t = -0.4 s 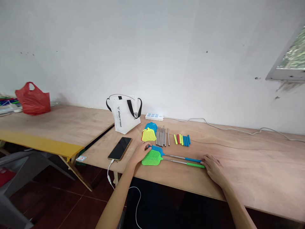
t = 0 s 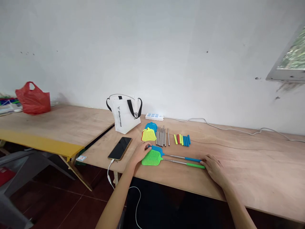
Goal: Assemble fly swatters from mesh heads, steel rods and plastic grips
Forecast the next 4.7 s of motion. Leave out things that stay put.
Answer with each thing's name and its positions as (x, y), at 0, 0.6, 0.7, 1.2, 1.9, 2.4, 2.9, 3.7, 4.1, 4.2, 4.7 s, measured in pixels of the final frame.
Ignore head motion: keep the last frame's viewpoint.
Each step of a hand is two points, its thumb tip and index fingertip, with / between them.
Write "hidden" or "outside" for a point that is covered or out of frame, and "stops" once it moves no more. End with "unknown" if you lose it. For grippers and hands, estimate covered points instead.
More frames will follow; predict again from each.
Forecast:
green fly swatter: (171, 161) (170, 160) (170, 160) (194, 149) (210, 151) (213, 150) (212, 149) (213, 154) stops
blue fly swatter: (174, 156) (173, 157) (173, 157) (198, 148) (214, 150) (215, 150) (216, 150) stops
right hand: (202, 161)/(200, 163) (187, 164)/(182, 162) (187, 165)/(182, 164) (214, 158)/(210, 157) (218, 161)/(215, 159) (222, 161)/(219, 159) (222, 163)/(219, 158) (187, 155)/(189, 146) (176, 142)/(179, 136) (174, 141)/(177, 136) (170, 141)/(173, 135)

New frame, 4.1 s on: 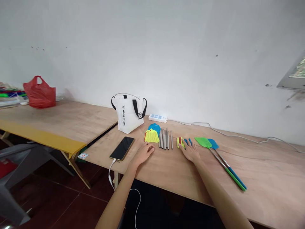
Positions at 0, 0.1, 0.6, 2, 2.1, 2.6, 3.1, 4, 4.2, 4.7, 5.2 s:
yellow plastic grip: (178, 142) (176, 141) (174, 140) (173, 143) (173, 145) (180, 166) (180, 167) (184, 166) (191, 165) (200, 165) (203, 166)
red plastic grip: (180, 141) (178, 140) (176, 140) (175, 143) (175, 145) (182, 164) (182, 166) (189, 163) (191, 163) (199, 162) (197, 163)
yellow mesh swatter head: (152, 136) (152, 136) (152, 136) (152, 136) (152, 136) (153, 135) (152, 134) (153, 133) (154, 133) (148, 154) (145, 154)
left hand: (154, 148)/(155, 149) (154, 148)/(155, 149) (154, 148)/(155, 149) (157, 150)/(157, 145) (157, 149)/(157, 144) (159, 139)/(150, 130) (157, 138)/(150, 131) (157, 138)/(153, 127) (157, 139)/(154, 127) (147, 161)/(153, 146) (146, 161)/(149, 151)
right hand: (180, 145)/(182, 139) (177, 144)/(180, 139) (173, 143)/(176, 138) (177, 154)/(171, 145) (178, 157)/(172, 148) (182, 173)/(177, 163) (178, 144)/(175, 140) (186, 167)/(180, 161) (193, 166)/(186, 161) (201, 167)/(194, 161) (186, 168)/(178, 161)

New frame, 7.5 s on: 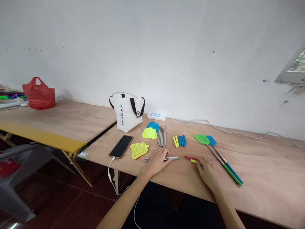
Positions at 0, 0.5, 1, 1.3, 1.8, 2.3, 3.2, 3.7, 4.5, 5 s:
yellow plastic grip: (197, 162) (197, 162) (197, 162) (197, 162) (197, 162) (195, 162) (184, 159) (177, 154) (180, 159) (182, 159)
red plastic grip: (192, 158) (193, 158) (189, 159) (186, 162) (180, 159) (177, 157) (177, 157) (177, 158) (178, 161) (181, 161)
steel rod: (164, 160) (161, 160) (162, 160) (161, 161) (160, 162) (161, 162) (164, 158) (159, 153) (162, 157) (164, 156)
left hand: (171, 160)/(169, 158) (171, 159)/(167, 158) (171, 158)/(171, 158) (174, 162)/(174, 160) (173, 160)/(173, 157) (172, 162)/(170, 161) (174, 162)/(174, 158) (171, 158)/(170, 157) (166, 161)/(175, 159) (151, 150)/(154, 146)
right hand: (198, 162)/(194, 159) (197, 161)/(197, 160) (193, 162)/(191, 160) (190, 163)/(187, 161) (185, 162)/(182, 158) (194, 162)/(193, 162) (185, 162)/(182, 160) (185, 163)/(182, 155) (185, 165)/(182, 157) (189, 163)/(185, 157)

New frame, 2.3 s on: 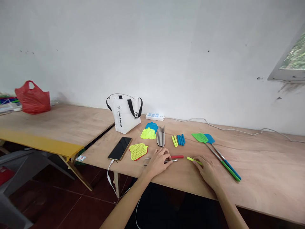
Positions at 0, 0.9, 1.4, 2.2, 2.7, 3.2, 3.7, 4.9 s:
yellow plastic grip: (194, 161) (184, 159) (177, 154) (179, 159) (182, 158) (182, 160) (185, 161) (191, 159)
red plastic grip: (177, 157) (177, 157) (177, 157) (178, 161) (181, 160) (180, 162) (182, 164) (182, 164)
yellow mesh swatter head: (138, 151) (138, 151) (138, 151) (138, 151) (138, 149) (141, 150) (148, 143) (148, 141)
steel rod: (161, 163) (164, 159) (159, 153) (162, 157) (164, 156) (165, 156) (167, 155) (174, 149)
left hand: (172, 162)/(170, 161) (174, 162)/(173, 158) (170, 158)/(170, 157) (166, 162)/(175, 159) (150, 151)/(153, 147) (144, 155)/(143, 145) (149, 145)/(151, 140) (147, 134)/(146, 134)
right hand: (194, 161)/(192, 161) (185, 161)/(182, 160) (184, 162)/(181, 155) (185, 164)/(182, 156) (188, 162)/(185, 157) (185, 163)/(182, 159) (186, 162)/(185, 164) (187, 159)/(184, 156)

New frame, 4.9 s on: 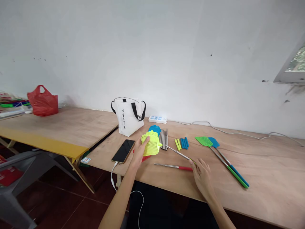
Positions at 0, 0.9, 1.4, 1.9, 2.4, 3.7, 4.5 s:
yellow plastic grip: (195, 163) (191, 164) (214, 181) (215, 181) (188, 160) stops
red plastic grip: (186, 169) (186, 169) (186, 169) (186, 169) (186, 169) (185, 168) (196, 162)
yellow mesh swatter head: (151, 143) (151, 145) (165, 159) (167, 162) (149, 150) (151, 155) (151, 155)
red mesh swatter head: (142, 156) (142, 156) (142, 156) (142, 156) (142, 156) (142, 160) (152, 146)
steel rod: (167, 165) (167, 165) (167, 165) (167, 165) (167, 165) (168, 167) (178, 152)
steel rod: (178, 153) (172, 158) (190, 170) (192, 172) (169, 156) (173, 158) (173, 158)
left hand: (150, 136)/(149, 136) (153, 140)/(152, 139) (170, 154)/(166, 154) (172, 158)/(169, 155) (153, 143)/(148, 139) (140, 162)/(139, 148) (148, 134)/(148, 135)
right hand: (191, 163)/(188, 160) (189, 165)/(185, 162) (183, 169)/(181, 171) (182, 170)/(179, 169) (194, 163)/(192, 162) (184, 169)/(180, 166) (194, 164)/(190, 160)

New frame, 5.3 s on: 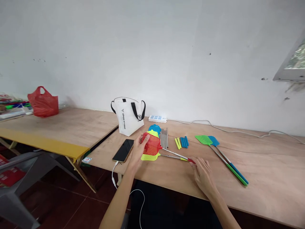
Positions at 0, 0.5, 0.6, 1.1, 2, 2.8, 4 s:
red plastic grip: (193, 162) (213, 178) (217, 178) (216, 178) (191, 167) (190, 163) (189, 163)
red mesh swatter head: (151, 144) (164, 151) (168, 155) (169, 159) (151, 157) stops
steel rod: (175, 153) (184, 163) (187, 165) (186, 167) (173, 163) (172, 160) (172, 160)
left hand: (150, 135)/(149, 136) (164, 144)/(162, 143) (169, 149)/(166, 147) (174, 150)/(170, 154) (153, 151)/(153, 150) (154, 150)/(155, 150) (154, 150)/(155, 150)
right hand: (192, 164)/(187, 160) (187, 166)/(183, 161) (187, 166)/(182, 162) (187, 168)/(181, 165) (189, 168)/(185, 165) (195, 166)/(191, 162) (194, 166)/(191, 163)

